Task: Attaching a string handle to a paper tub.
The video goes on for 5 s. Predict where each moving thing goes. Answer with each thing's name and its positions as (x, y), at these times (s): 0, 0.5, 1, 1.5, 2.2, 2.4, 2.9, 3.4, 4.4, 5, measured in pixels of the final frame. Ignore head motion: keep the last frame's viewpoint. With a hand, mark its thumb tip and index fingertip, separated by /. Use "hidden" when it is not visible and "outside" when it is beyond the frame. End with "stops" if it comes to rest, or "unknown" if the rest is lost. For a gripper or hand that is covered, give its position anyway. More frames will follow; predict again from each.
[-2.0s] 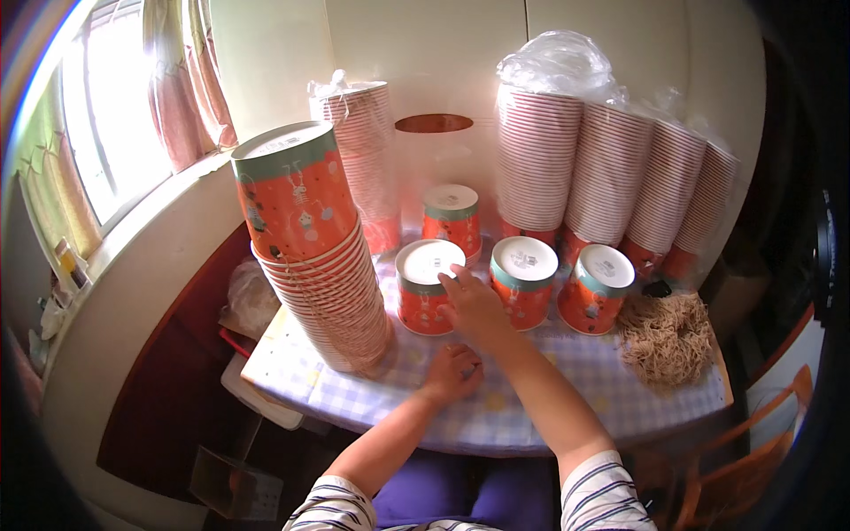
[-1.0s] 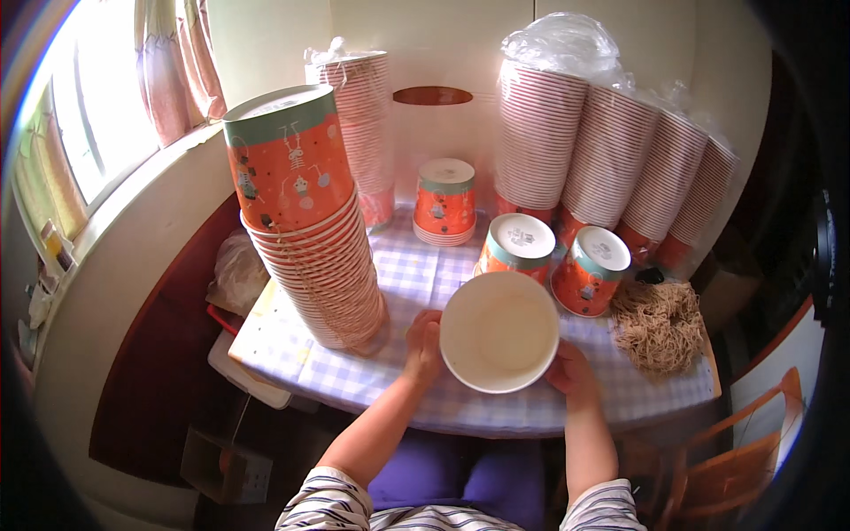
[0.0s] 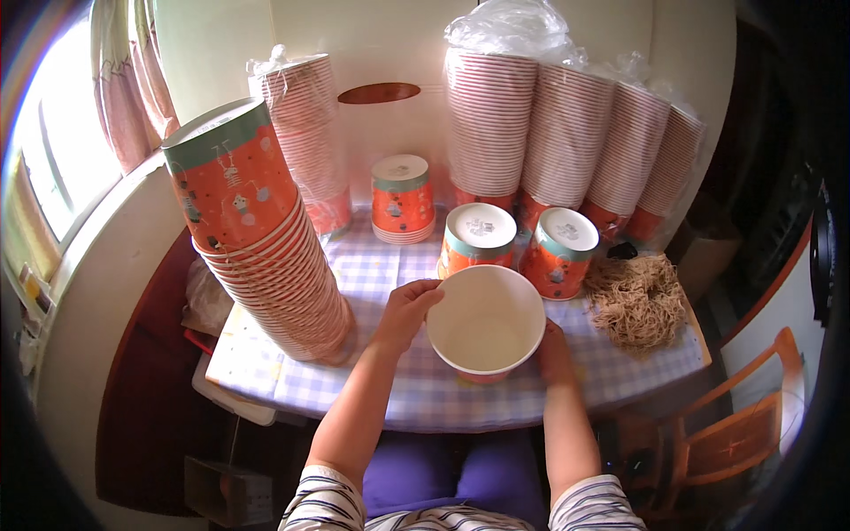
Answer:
piece of tan twine: hidden hidden hidden hidden (618, 285) (651, 263) (707, 178) (514, 370) (506, 387) (512, 396)
left hand: (440, 291)/(446, 286) (423, 306)/(437, 303) (424, 311)/(427, 314) (424, 318)/(425, 318) (429, 316)/(431, 320) (436, 313)/(438, 319) (434, 310)/(434, 314) (432, 371)/(434, 371) (469, 403)/(469, 400) (473, 411)/(472, 406)
right hand: (533, 314)/(522, 313) (542, 314)/(532, 315) (604, 284)/(603, 288) (592, 313)/(592, 308) (615, 274)/(613, 281) (669, 222)/(659, 225) (699, 59)/(686, 66) (534, 382)/(530, 372) (546, 428)/(544, 420) (577, 484)/(591, 481)

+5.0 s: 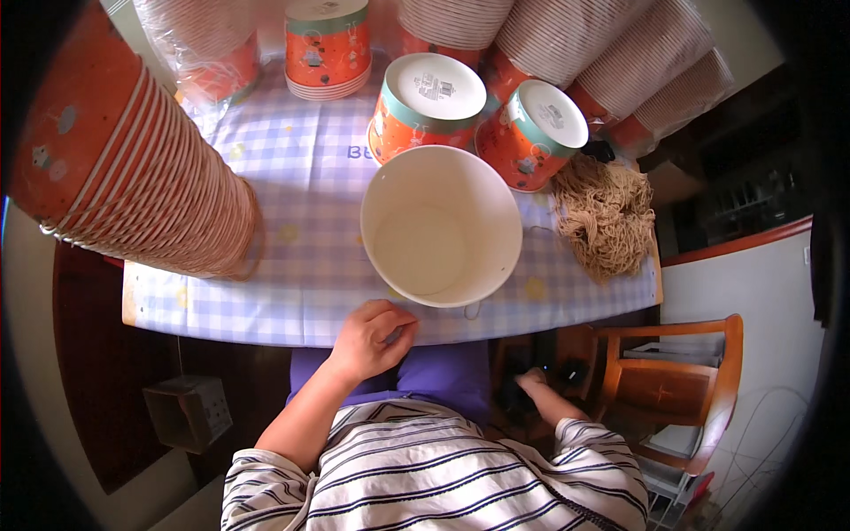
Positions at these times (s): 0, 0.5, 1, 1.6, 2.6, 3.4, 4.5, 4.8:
piece of tan twine: (458, 313) (464, 314) (461, 316) (461, 314) (434, 327) stops
right hand: (512, 378)/(526, 376) (508, 378)/(526, 372) (507, 379)/(532, 370) (499, 393)/(505, 386) (441, 336)/(437, 320) (437, 331)/(438, 322) stops

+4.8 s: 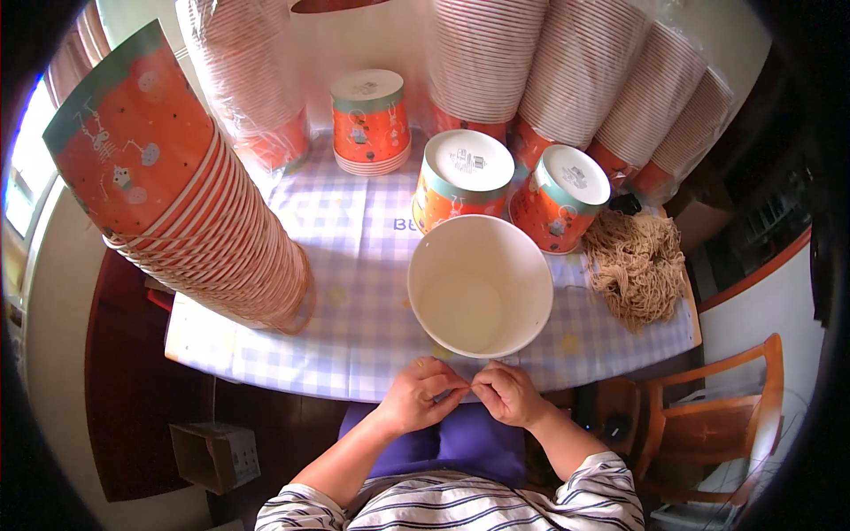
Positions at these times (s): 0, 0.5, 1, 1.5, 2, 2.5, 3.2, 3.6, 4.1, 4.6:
piece of tan twine: (470, 386) (466, 385) (466, 383) (478, 222) (480, 242) (445, 257) (432, 247) (430, 244) (426, 250) (422, 287)
left hand: (462, 392)/(463, 386) (458, 391)/(460, 385) (457, 391)/(459, 385) (417, 234)/(416, 222) (411, 244)/(425, 241) (424, 255)/(432, 251) (421, 252)/(433, 246) (422, 253)/(432, 246) (415, 253)/(419, 249) (394, 257)/(400, 264)
right hand: (474, 387)/(477, 383) (471, 387)/(475, 382) (472, 387)/(474, 382) (531, 237)/(537, 228) (471, 247)/(472, 237) (459, 253)/(459, 252) (450, 252)/(452, 248) (444, 249)/(451, 246) (451, 247)/(454, 240) (460, 404)/(467, 386)

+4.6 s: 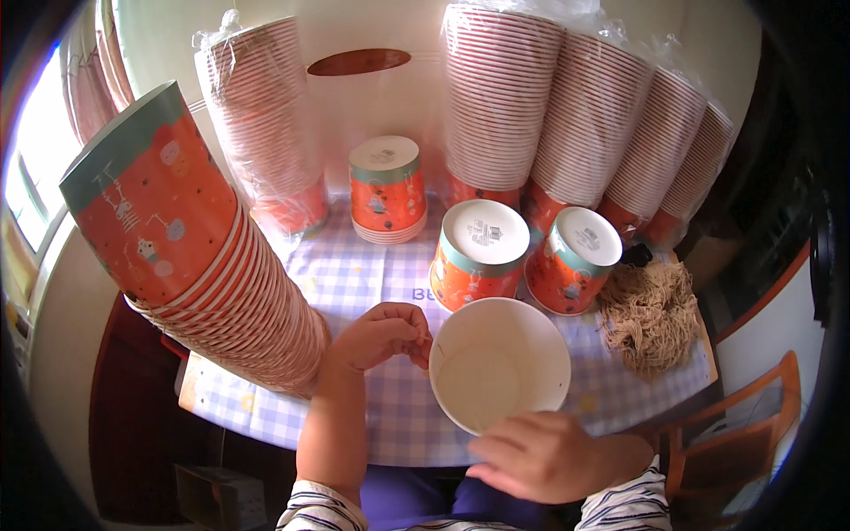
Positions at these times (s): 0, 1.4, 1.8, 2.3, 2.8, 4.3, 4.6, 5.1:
orange paper tub: (499, 366) (515, 310) (511, 304) (522, 297) (524, 297) (519, 297) (524, 301) (529, 295)
piece of tan twine: (441, 358) (471, 377) (476, 373) (494, 367) (496, 367) (489, 377) (487, 372) (492, 362)
left hand: (413, 330)/(419, 337) (462, 388)/(465, 393) (464, 383)/(468, 388) (484, 381)/(485, 380) (481, 381)/(486, 377) (482, 372)/(499, 353) (482, 373)/(490, 357) (490, 366)/(489, 364)
right hand: (479, 468)/(487, 452) (464, 418)/(459, 410) (488, 406)/(486, 397) (489, 380)/(494, 374) (493, 378)/(497, 371) (477, 404)/(480, 402) (483, 394)/(484, 390) (507, 362)/(508, 353)

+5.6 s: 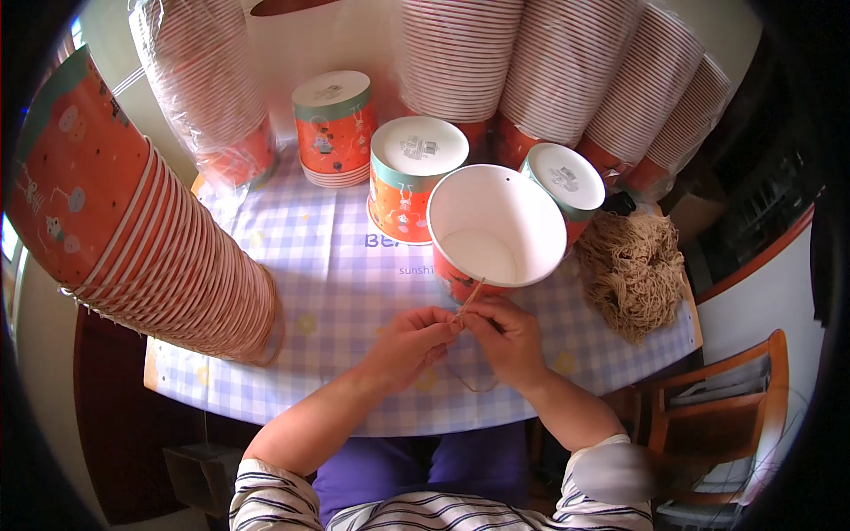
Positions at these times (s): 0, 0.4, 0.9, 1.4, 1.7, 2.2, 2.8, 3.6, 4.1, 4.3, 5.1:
left hand: (454, 323)/(458, 325) (458, 321)/(461, 325) (456, 319)/(461, 321) (457, 322)/(463, 324) (457, 322)/(462, 319) (457, 322)/(460, 318) (458, 334)/(449, 310) (446, 325)/(453, 317) (457, 326)/(454, 320) (456, 326)/(452, 321) (451, 319)/(448, 303)

